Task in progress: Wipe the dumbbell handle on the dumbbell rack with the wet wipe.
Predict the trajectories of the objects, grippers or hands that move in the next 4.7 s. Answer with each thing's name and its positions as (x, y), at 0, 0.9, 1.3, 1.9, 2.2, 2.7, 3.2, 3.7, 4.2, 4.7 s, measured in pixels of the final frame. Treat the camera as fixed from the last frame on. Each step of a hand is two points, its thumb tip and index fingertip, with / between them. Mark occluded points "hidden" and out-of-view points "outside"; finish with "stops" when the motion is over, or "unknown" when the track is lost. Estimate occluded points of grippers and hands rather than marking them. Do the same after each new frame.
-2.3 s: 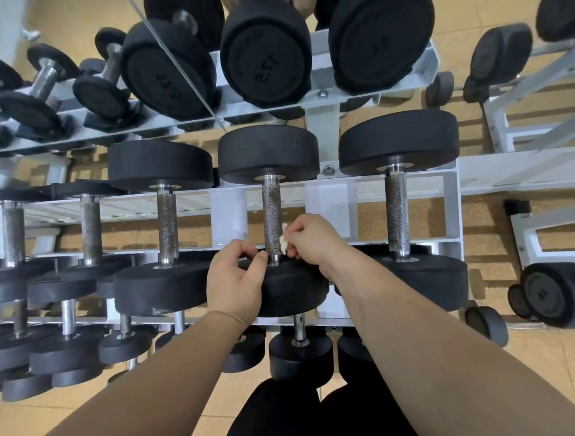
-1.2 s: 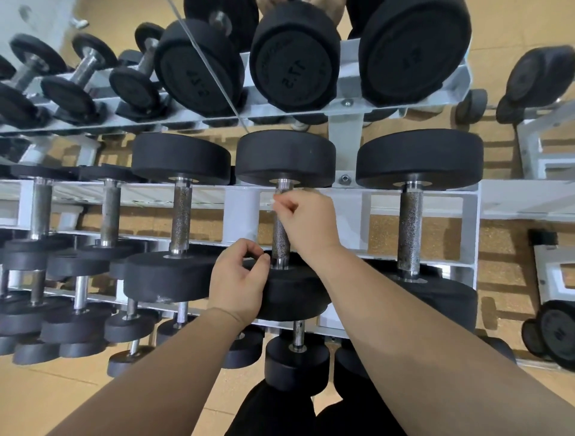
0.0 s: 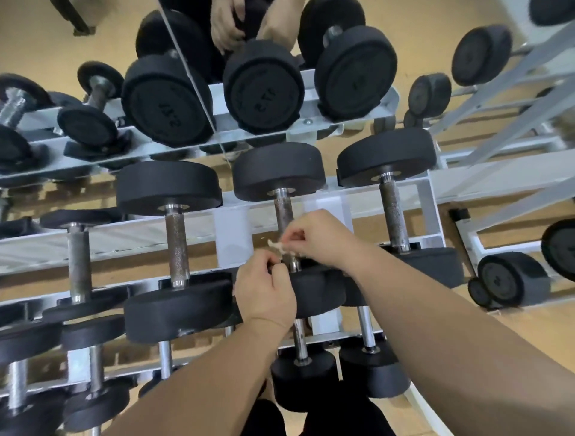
small white wet wipe: (275, 245) (275, 255) (169, 248) (165, 248) (160, 221) (165, 237) (163, 264) (165, 260) (155, 247) hidden
left hand: (273, 263)/(278, 266) (175, 275)/(170, 278) (147, 268)/(148, 283) (124, 270)/(131, 291) (108, 268)/(126, 290) (107, 268)/(140, 291) (109, 267)/(132, 293) (125, 265)/(122, 294) (108, 276)/(139, 291) (117, 286)/(140, 291)
right hand: (285, 244)/(282, 243) (283, 248)/(280, 250) (179, 244)/(176, 249) (174, 250)/(169, 243) (164, 223)/(163, 217) (168, 235)/(159, 232) (168, 263)/(167, 261) (172, 257)/(168, 258) (163, 243)/(162, 246) (161, 230)/(163, 232)

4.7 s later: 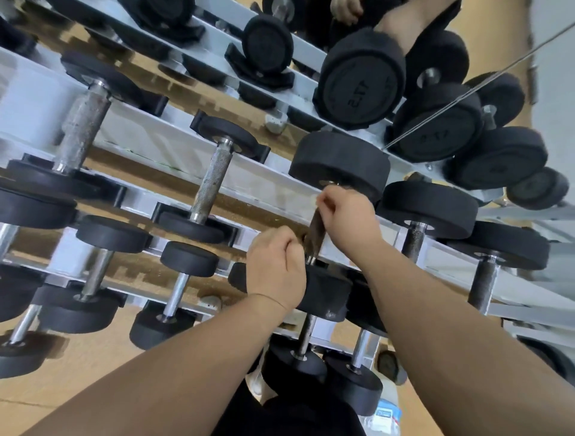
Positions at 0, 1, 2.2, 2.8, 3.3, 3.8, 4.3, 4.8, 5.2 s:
small white wet wipe: hidden hidden (315, 238) (324, 225) (330, 205) (331, 203) (331, 203) (331, 204) (320, 224)
left hand: (288, 242)/(292, 253) (290, 245)/(283, 259) (311, 251)/(314, 254) (332, 262)/(313, 252) stops
right hand: (321, 204)/(319, 206) (319, 200)/(318, 194) (320, 244)/(315, 241) (332, 227)/(328, 225) (335, 203)/(337, 203) (336, 198)/(337, 201) (337, 199)/(338, 204) (336, 203)/(338, 206) (326, 219)/(326, 222)

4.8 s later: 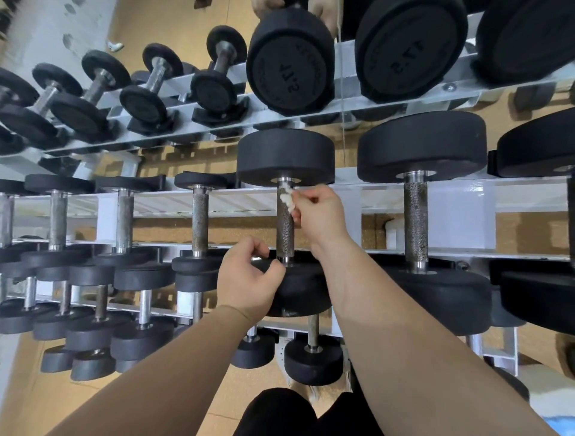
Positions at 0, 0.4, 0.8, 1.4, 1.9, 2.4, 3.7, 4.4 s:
small white wet wipe: (287, 200) (285, 222) (280, 224) hidden hidden hidden (188, 208) (187, 211)
left hand: (275, 261)/(267, 257) (275, 261)/(267, 257) (276, 262)/(268, 258) (275, 261)/(267, 258) (275, 262)/(266, 260) (287, 269)/(271, 263) (182, 239)/(185, 243) (180, 244)/(184, 242)
right hand: (294, 196)/(296, 198) (290, 215)/(291, 218) (285, 223)/(290, 224) (276, 201)/(277, 207) (272, 198)/(276, 204) (280, 221)/(276, 223) (188, 211)/(188, 209) (188, 215)/(189, 215)

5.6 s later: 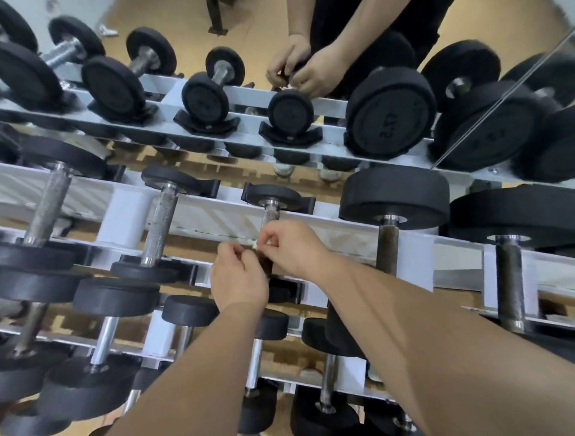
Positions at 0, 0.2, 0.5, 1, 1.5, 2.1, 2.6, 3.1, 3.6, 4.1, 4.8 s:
small white wet wipe: (256, 245) (263, 219) (256, 235) (269, 217) (263, 233) (255, 260) (251, 260) (255, 249) (256, 252) (255, 273) (271, 224)
left hand: (240, 252)/(243, 253) (241, 251)/(245, 255) (234, 250)/(241, 255) (233, 250)/(240, 255) (228, 251)/(232, 257) (233, 253)/(229, 258) (236, 253)/(229, 258) (258, 277)/(243, 271) (271, 293)/(236, 276) (263, 287)/(233, 281) (256, 277)/(236, 272)
right hand: (262, 243)/(260, 246) (268, 224)/(267, 226) (258, 236)/(259, 240) (273, 215)/(272, 219) (263, 231)/(261, 233) (258, 258)/(259, 261) (255, 259)/(260, 264) (262, 256)/(259, 255) (258, 254)/(256, 252) (262, 271)/(260, 268) (276, 229)/(276, 230)

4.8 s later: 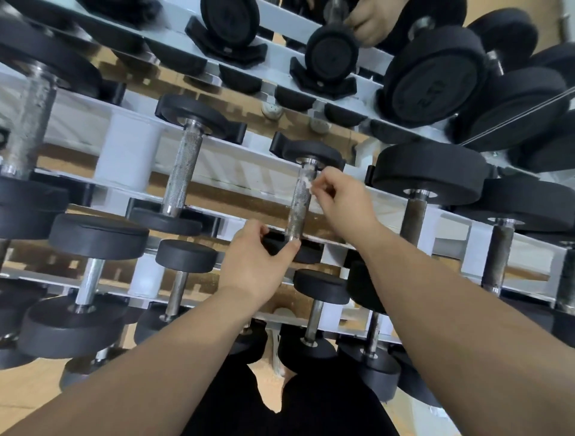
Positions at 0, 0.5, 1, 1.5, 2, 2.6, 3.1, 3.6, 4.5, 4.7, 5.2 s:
small white wet wipe: (309, 185) (300, 174) (299, 180) (300, 175) (298, 176) (286, 241) (248, 227) (187, 178) (163, 160) (184, 149) (176, 144)
left hand: (299, 239)/(272, 232) (314, 248)/(266, 217) (297, 247)/(259, 221) (295, 247)/(256, 222) (300, 248)/(260, 226) (258, 240)/(234, 240) (179, 240)/(156, 245) (138, 183)/(139, 186) (160, 187)/(151, 193) (168, 192)/(150, 193) (164, 219)/(135, 207)
right hand: (314, 190)/(315, 192) (302, 174)/(301, 177) (299, 175)/(296, 176) (307, 172)/(303, 174) (303, 170)/(299, 170) (291, 235)/(287, 237) (248, 228)/(245, 217) (189, 180)/(187, 174) (170, 166)/(168, 165) (176, 147)/(175, 142) (175, 136)/(173, 141)

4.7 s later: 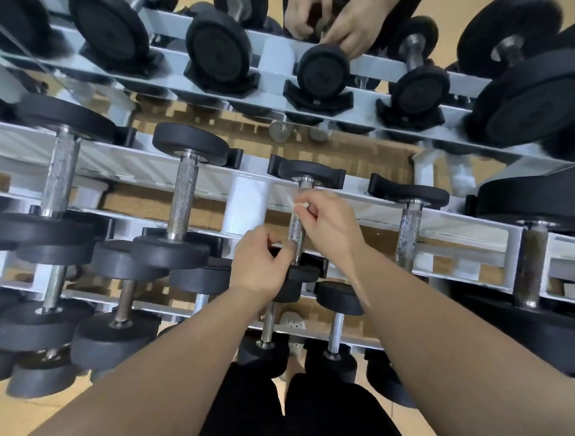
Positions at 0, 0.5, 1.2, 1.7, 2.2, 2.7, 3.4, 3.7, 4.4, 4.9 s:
small white wet wipe: (303, 205) (299, 202) (285, 243) (285, 241) (294, 240) (284, 241) (293, 214) (288, 238) (304, 213) (310, 210)
small black dumbbell: (299, 220) (297, 221) (300, 218) (299, 219) (301, 221) (292, 217) (289, 218) (289, 218) (306, 221) (312, 223)
left hand: (290, 243)/(279, 247) (294, 270)/(261, 257) (295, 270)/(260, 258) (296, 271)/(262, 260) (305, 273)/(265, 260) (282, 269)/(257, 259) (273, 268)/(254, 255) (273, 268)/(257, 258) (315, 273)/(279, 266) (318, 274)/(282, 266)
right hand: (298, 204)/(294, 199) (299, 197)/(296, 199) (292, 242)/(288, 241) (294, 238)/(286, 236) (303, 245)/(298, 241) (290, 243)/(290, 245) (296, 213)/(295, 215) (294, 238)/(295, 240) (306, 211)/(302, 215) (309, 205)/(308, 207)

